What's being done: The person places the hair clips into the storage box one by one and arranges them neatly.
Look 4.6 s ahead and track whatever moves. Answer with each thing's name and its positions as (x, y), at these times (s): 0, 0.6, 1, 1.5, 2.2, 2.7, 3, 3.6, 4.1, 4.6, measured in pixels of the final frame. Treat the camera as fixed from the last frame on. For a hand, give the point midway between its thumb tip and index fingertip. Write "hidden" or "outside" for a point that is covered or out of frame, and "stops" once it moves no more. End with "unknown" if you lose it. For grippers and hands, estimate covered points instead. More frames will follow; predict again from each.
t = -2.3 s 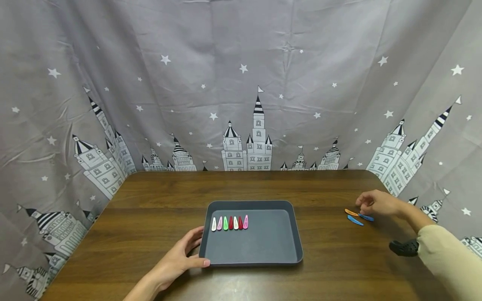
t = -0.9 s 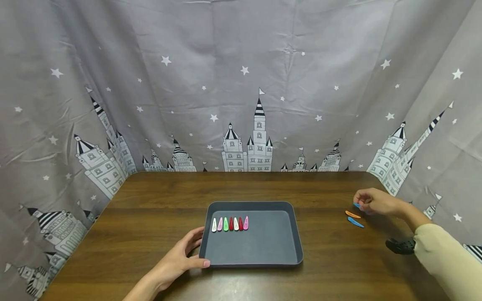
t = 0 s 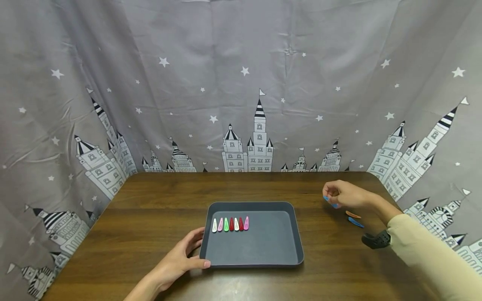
blue hair clip: (331, 202) (309, 201) (291, 205) (268, 212) (255, 223) (253, 223) (256, 219) stops
right hand: (318, 200) (297, 199) (278, 202) (255, 209) (244, 220) (243, 219) (247, 214) (264, 204) (287, 199) (314, 192)

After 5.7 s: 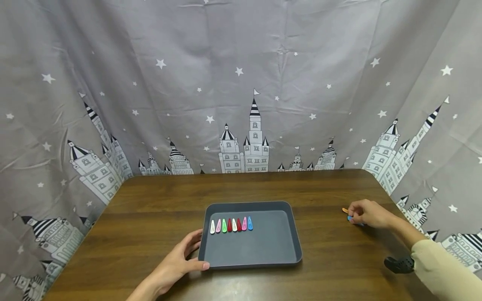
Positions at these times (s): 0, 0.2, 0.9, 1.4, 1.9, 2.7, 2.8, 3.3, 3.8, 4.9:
blue hair clip: (352, 220) (352, 220) (334, 210) (306, 204) (283, 208) (258, 227) stops
right hand: (340, 219) (340, 220) (319, 208) (297, 205) (274, 209) (249, 227) (248, 227) (245, 226) (247, 222) (287, 203)

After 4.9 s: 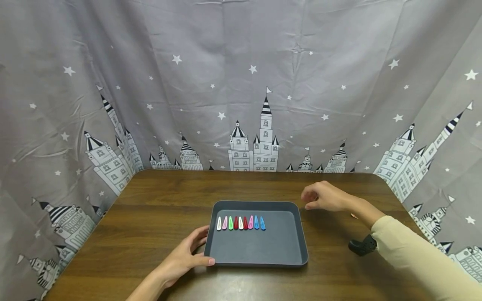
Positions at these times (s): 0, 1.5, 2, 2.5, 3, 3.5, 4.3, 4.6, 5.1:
orange hair clip: (355, 216) hidden hidden (345, 209) (326, 206) (303, 206) (279, 207) (275, 211) (271, 222)
right hand: (295, 204) (342, 214) (340, 210) (330, 203) (316, 202) (295, 201) (270, 207) (266, 211) (261, 218)

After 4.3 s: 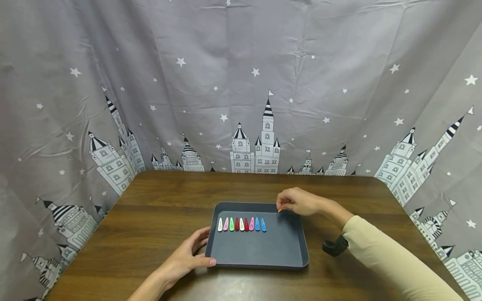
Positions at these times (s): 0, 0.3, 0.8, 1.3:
orange hair clip: (280, 209) (276, 213) (272, 224) (271, 225)
right hand: (271, 209) (267, 213) (262, 220) (260, 221)

